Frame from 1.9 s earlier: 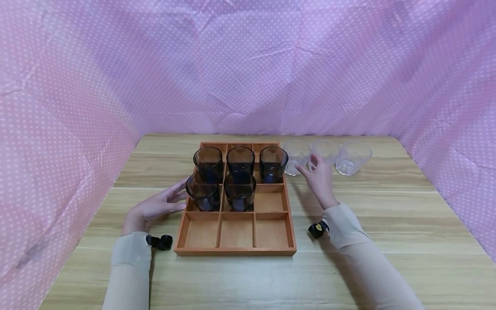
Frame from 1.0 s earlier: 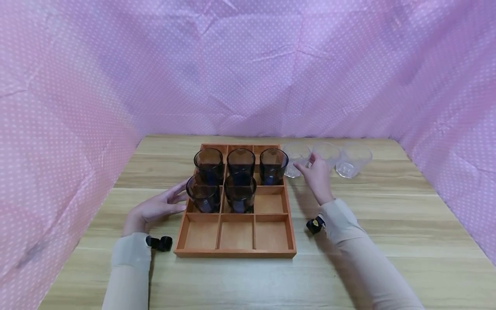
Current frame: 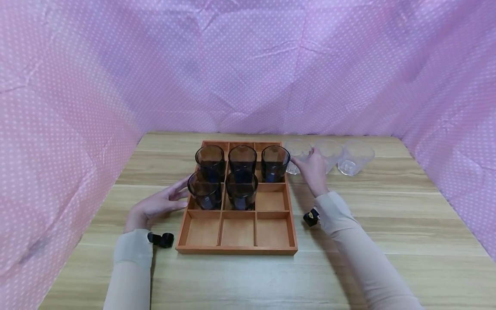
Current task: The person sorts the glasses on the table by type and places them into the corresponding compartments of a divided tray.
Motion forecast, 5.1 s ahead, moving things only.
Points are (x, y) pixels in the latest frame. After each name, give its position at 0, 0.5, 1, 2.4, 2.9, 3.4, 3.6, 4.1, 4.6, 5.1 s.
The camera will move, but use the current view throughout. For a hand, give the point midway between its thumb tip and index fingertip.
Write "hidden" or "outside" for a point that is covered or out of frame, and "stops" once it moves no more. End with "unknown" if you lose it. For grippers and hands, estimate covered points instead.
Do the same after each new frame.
clear faceted glass: (297, 158) (299, 162) (301, 170) (307, 181) (295, 192) (271, 206) (261, 208) (239, 212) (218, 213) (205, 217)
right hand: (298, 153) (300, 155) (303, 162) (314, 179) (303, 191) (279, 205) (269, 208) (245, 212) (222, 212) (207, 217)

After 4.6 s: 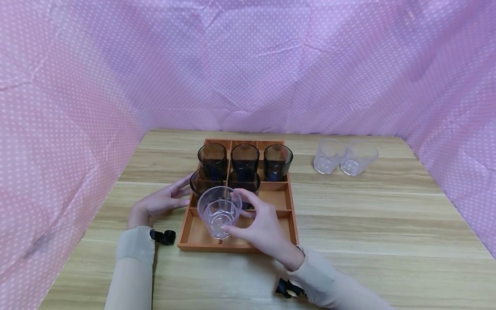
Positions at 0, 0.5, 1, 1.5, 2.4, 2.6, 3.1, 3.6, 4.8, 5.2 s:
clear faceted glass: (220, 212) (207, 216) (201, 217) (201, 219) (202, 222) stops
right hand: (225, 211) (210, 215) (203, 217) (203, 220) (203, 225) (203, 226) (206, 225) (217, 228) (280, 205) (290, 199)

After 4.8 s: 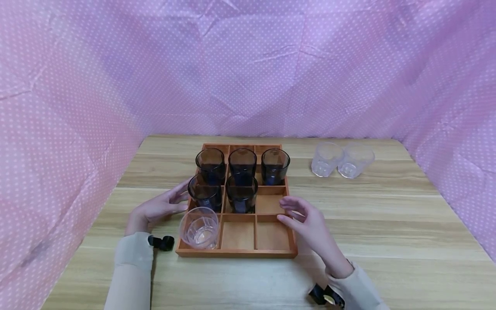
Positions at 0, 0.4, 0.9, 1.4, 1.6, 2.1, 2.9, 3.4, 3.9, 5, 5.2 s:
clear faceted glass: (325, 160) (325, 160) (325, 160) (325, 160) (325, 160) (325, 160) (325, 160) (326, 159) (325, 160) (320, 164) (317, 167)
right hand: (278, 209) (288, 202) (313, 182) (332, 171) (337, 167) (338, 163) (335, 159) (333, 157) (331, 157) (325, 163) (322, 163)

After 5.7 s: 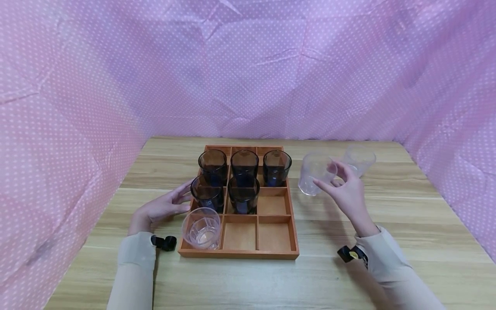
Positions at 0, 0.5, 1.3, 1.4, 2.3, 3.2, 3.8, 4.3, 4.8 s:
clear faceted glass: (316, 174) (314, 185) (293, 201) (290, 203) (265, 219) (246, 222) (243, 222) stops
right hand: (322, 171) (318, 183) (298, 201) (295, 203) (269, 219) (250, 222) (247, 222) (244, 226) (244, 227)

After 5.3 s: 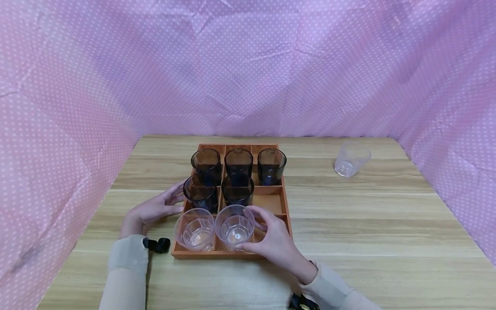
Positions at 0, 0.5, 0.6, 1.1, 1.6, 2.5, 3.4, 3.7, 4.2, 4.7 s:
right hand: (237, 228) (237, 229) (237, 230) (237, 231) (239, 229) (265, 212) (301, 196) (313, 194) (331, 188) (352, 182)

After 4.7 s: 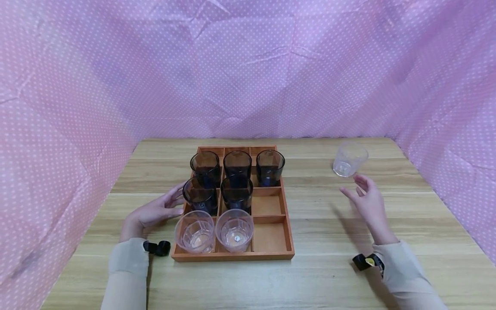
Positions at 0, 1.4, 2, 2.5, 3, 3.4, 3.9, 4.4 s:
clear faceted glass: (350, 160) (350, 160) (350, 160) (349, 160) (347, 161) (341, 163) (330, 171) (316, 186)
right hand: (350, 182) (361, 158) (359, 154) (359, 155) (357, 155) (351, 159) (340, 170) (325, 185)

